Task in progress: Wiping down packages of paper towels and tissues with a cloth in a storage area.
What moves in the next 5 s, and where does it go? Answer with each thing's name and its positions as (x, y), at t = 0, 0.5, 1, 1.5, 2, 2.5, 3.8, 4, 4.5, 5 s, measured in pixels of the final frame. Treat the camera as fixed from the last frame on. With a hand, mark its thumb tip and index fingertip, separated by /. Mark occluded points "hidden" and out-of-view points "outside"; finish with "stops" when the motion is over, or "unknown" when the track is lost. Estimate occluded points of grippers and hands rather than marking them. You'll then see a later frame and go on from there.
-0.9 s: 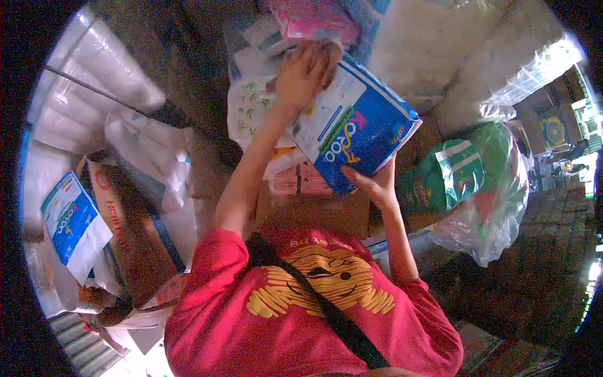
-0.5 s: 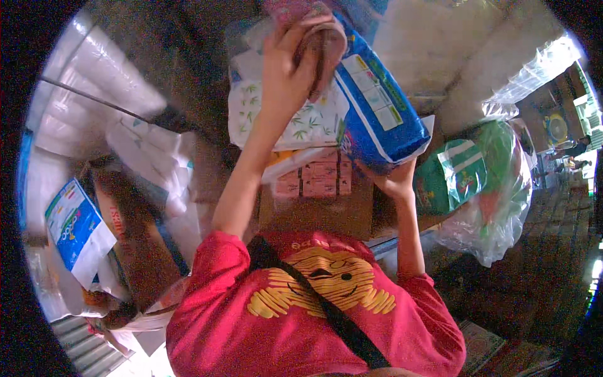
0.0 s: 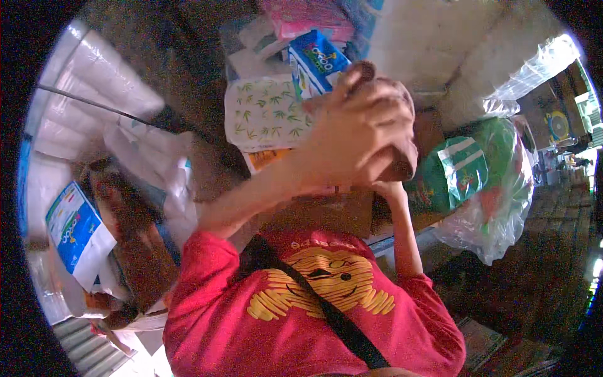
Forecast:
blue and white Karoo tissue pack: (334, 85) (326, 85) (344, 132) (335, 116) (362, 124) (330, 80) (364, 120) (369, 101) (371, 131) (356, 109)
pinkish-brown wiping cloth: (382, 118) (372, 115) (317, 79) (292, 62) (332, 81) (369, 116) (345, 58) (333, 68) (347, 70) (386, 101)
left hand: (391, 146)/(406, 133) (374, 142)/(389, 134) (316, 93)/(331, 78) (286, 63)/(298, 49) (330, 103)/(347, 85) (371, 147)/(388, 129) (326, 54)/(344, 38) (336, 65)/(341, 40) (372, 85)/(366, 41) (408, 136)/(430, 101)
right hand: (359, 179)/(372, 150) (352, 164)/(363, 143) (343, 158)/(365, 118) (344, 157)/(364, 115) (345, 157)/(360, 129) (355, 153)/(361, 133) (352, 169)/(378, 119) (366, 138)/(383, 114) (431, 135)/(399, 111) (409, 118)/(403, 97)

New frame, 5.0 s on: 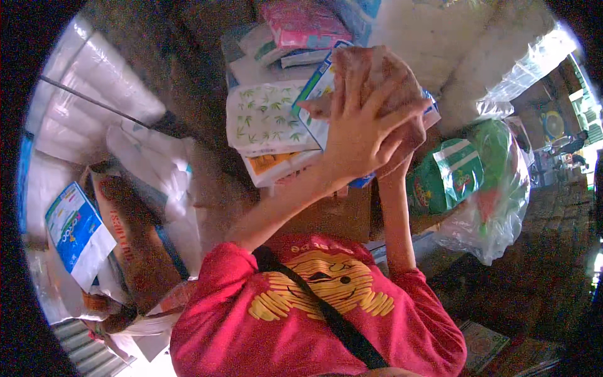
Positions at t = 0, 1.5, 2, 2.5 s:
blue and white Karoo tissue pack: (353, 113) (368, 119) (380, 121) (351, 118)
pinkish-brown wiping cloth: (382, 104) (309, 95) (361, 104) (366, 104)
left hand: (404, 138)/(424, 101) (319, 98)/(316, 67) (385, 120)/(386, 83) (415, 139)/(422, 95)
right hand: (404, 121)/(398, 101) (433, 127)/(406, 106) (438, 129)/(412, 106) (431, 127)/(411, 107)

